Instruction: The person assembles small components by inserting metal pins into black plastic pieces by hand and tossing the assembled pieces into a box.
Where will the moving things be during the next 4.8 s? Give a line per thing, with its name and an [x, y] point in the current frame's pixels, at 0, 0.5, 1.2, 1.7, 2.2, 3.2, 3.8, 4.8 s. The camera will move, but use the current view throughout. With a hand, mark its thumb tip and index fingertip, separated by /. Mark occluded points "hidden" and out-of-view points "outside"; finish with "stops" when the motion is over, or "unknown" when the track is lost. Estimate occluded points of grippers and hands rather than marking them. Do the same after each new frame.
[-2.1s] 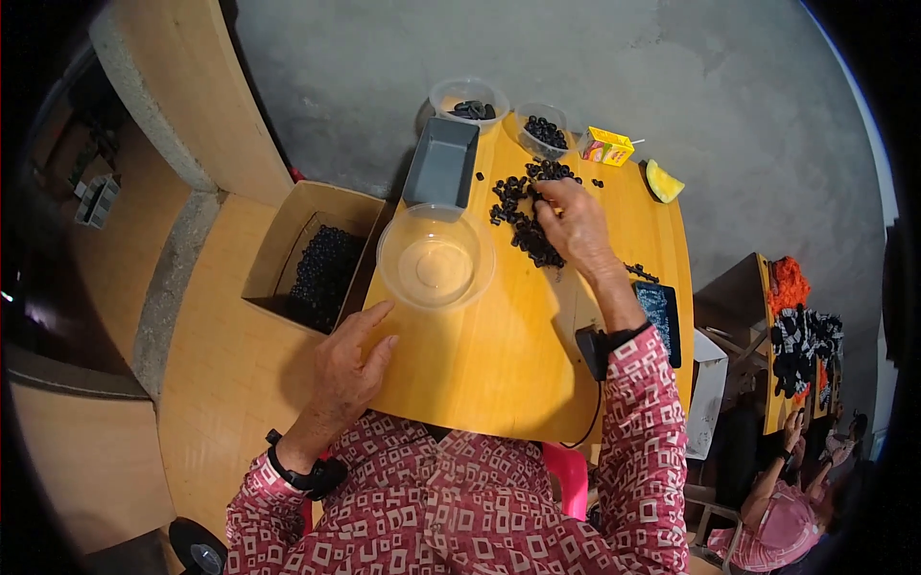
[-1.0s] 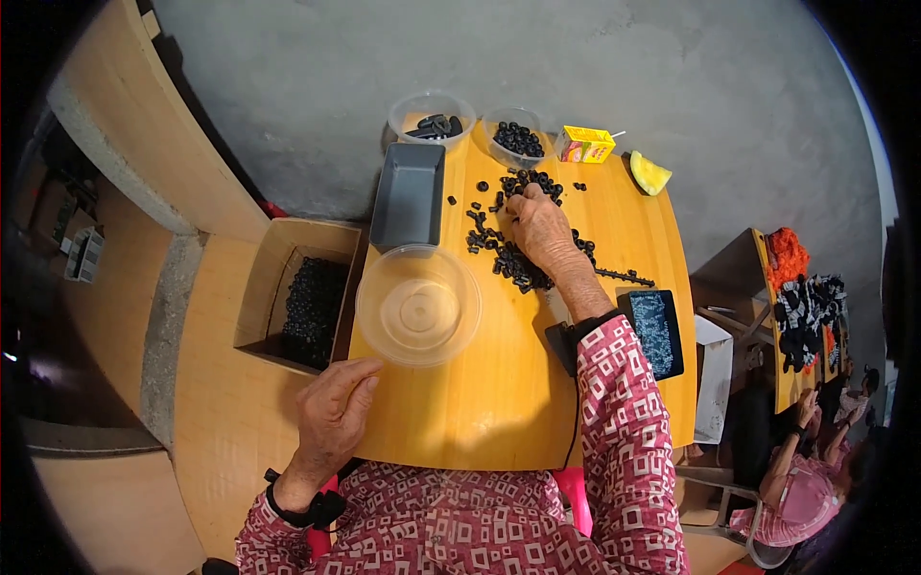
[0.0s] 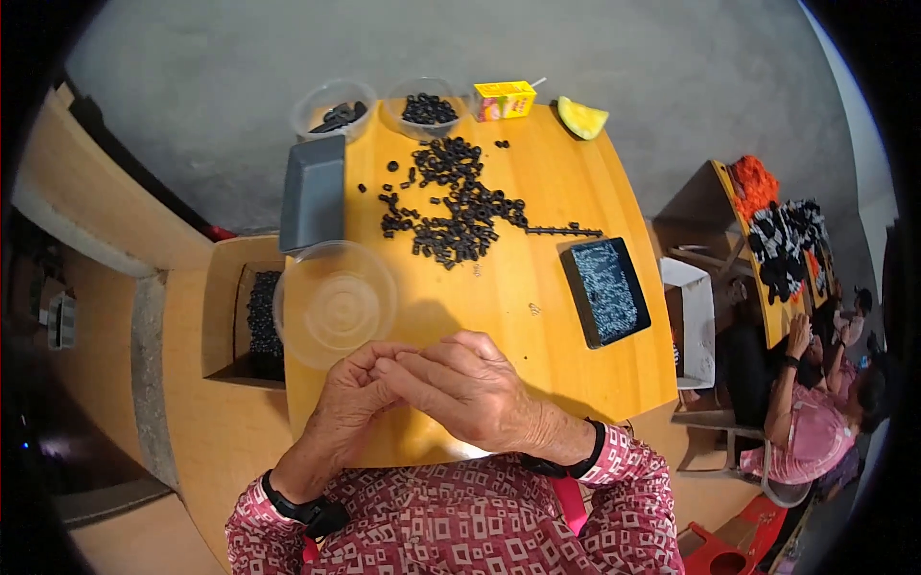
round black plastic cap: hidden [432, 387] [444, 388] [444, 391] [442, 391] [456, 397] [456, 418] [464, 414]
small metal spring pin: [476, 270] [476, 270] [476, 270] [490, 269] [502, 269] hidden [485, 415] [469, 433]
left hand: [399, 372]/[411, 353] [423, 388]/[432, 378] [440, 392]/[446, 380] [438, 390]/[446, 383] [436, 390]/[444, 382] [449, 384]/[464, 381] [456, 427]/[461, 405] [461, 427]/[465, 400]
right hand: [428, 401]/[397, 364] [631, 273]/[629, 258] [606, 293]/[604, 265] [480, 274]/[490, 269] [510, 275]/[507, 267] [470, 394]/[447, 366] [497, 410]/[498, 403] [480, 428]/[480, 420]

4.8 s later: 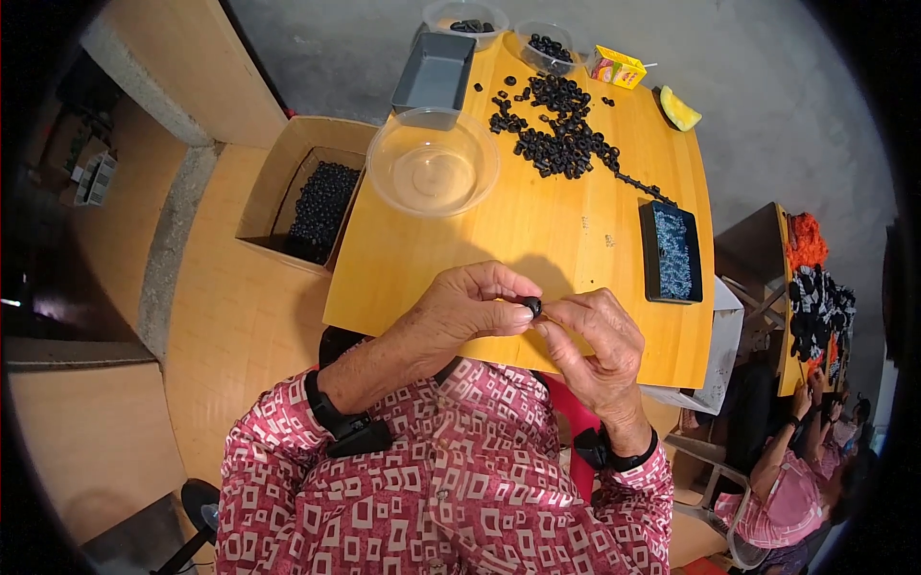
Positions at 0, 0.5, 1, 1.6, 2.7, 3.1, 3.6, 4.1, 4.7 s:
round black plastic cap: [530, 306] [505, 303] [487, 289] [484, 292] [498, 253] [501, 258] [521, 275] [533, 301] [538, 324]
small black plastic insert: hidden hidden hidden hidden [509, 269] [515, 278] [534, 298] [541, 321] [559, 327]
left hand: [525, 318]/[533, 294] [503, 313]/[511, 295] [481, 300]/[489, 284] [479, 301]/[486, 285] [493, 266]/[494, 245] [502, 274]/[499, 249] [516, 292]/[514, 265] [523, 316]/[528, 292] [528, 336]/[538, 315]
right hand: [544, 325]/[551, 310] [602, 256]/[604, 243] [578, 160]/[579, 154] [525, 169]/[521, 160] [518, 284]/[520, 260] [519, 289]/[520, 265] [536, 311]/[545, 296] [544, 331]/[554, 316] [560, 338]/[566, 320]

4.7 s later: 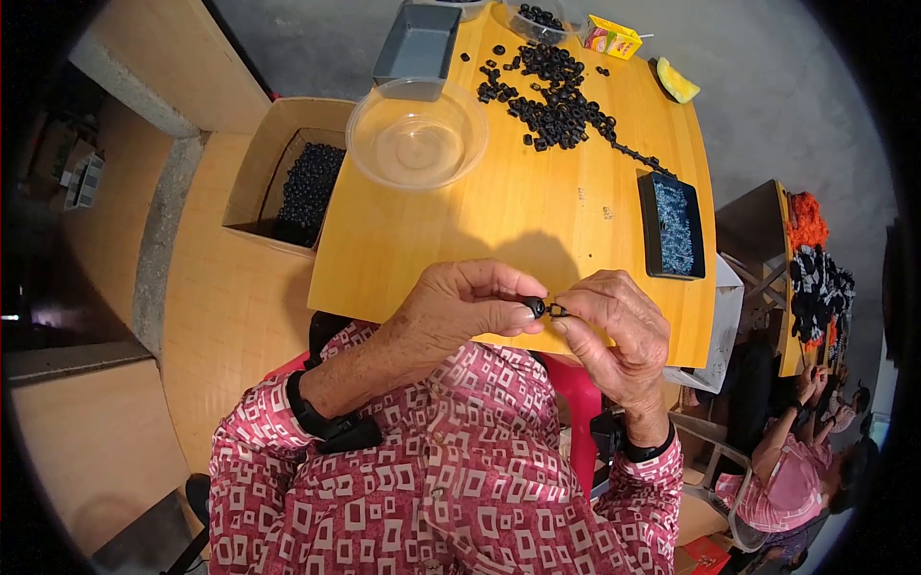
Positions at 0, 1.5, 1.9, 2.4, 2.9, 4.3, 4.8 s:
round black plastic cap: [534, 306] [532, 304] [525, 303] [528, 288] [520, 293] [529, 298] [532, 298]
left hand: [523, 319]/[534, 296] [523, 305]/[530, 294] [518, 294]/[527, 292] [521, 287]/[527, 283] [516, 290]/[523, 289] [517, 294]/[518, 297] [534, 244]/[554, 238]
right hand: [558, 321]/[564, 302] [529, 316]/[542, 286] [520, 317]/[534, 278] [519, 307]/[537, 269] [514, 304]/[531, 271] [518, 304]/[538, 296] [503, 310]/[520, 290]

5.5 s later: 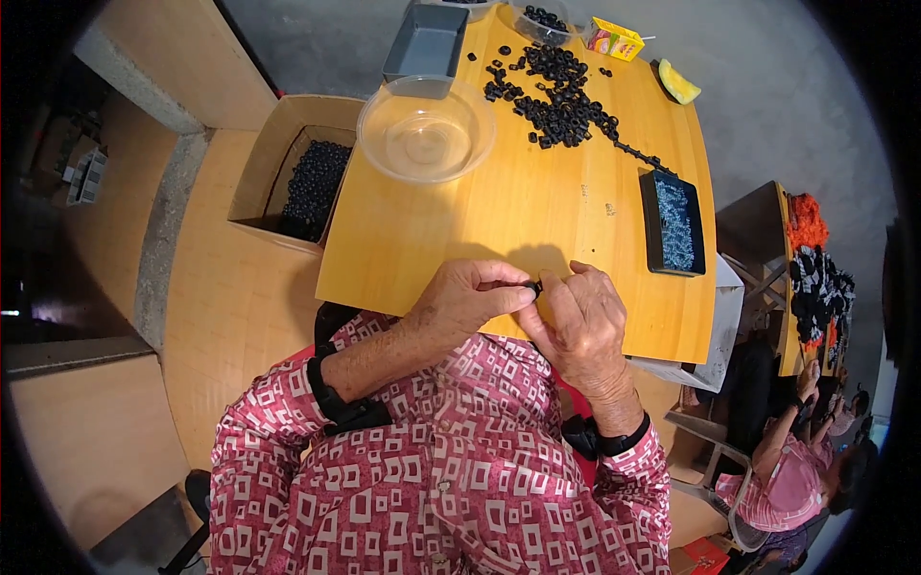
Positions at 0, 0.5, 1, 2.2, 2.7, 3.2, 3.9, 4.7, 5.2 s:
left hand: [527, 295]/[530, 288] [524, 293]/[530, 291] [527, 237]/[551, 251] [514, 232]/[538, 238] [449, 247]/[460, 220] [315, 181]/[319, 161] [378, 217]/[387, 205] [378, 227]/[388, 216] [375, 227]/[386, 217]
right hand: [527, 299]/[544, 275] [523, 298]/[542, 277] [510, 297]/[530, 279] [529, 290]/[548, 282] [532, 292]/[546, 265] [556, 279]/[557, 263] [562, 255]/[564, 244] [593, 127]/[592, 116] [591, 125]/[589, 113]

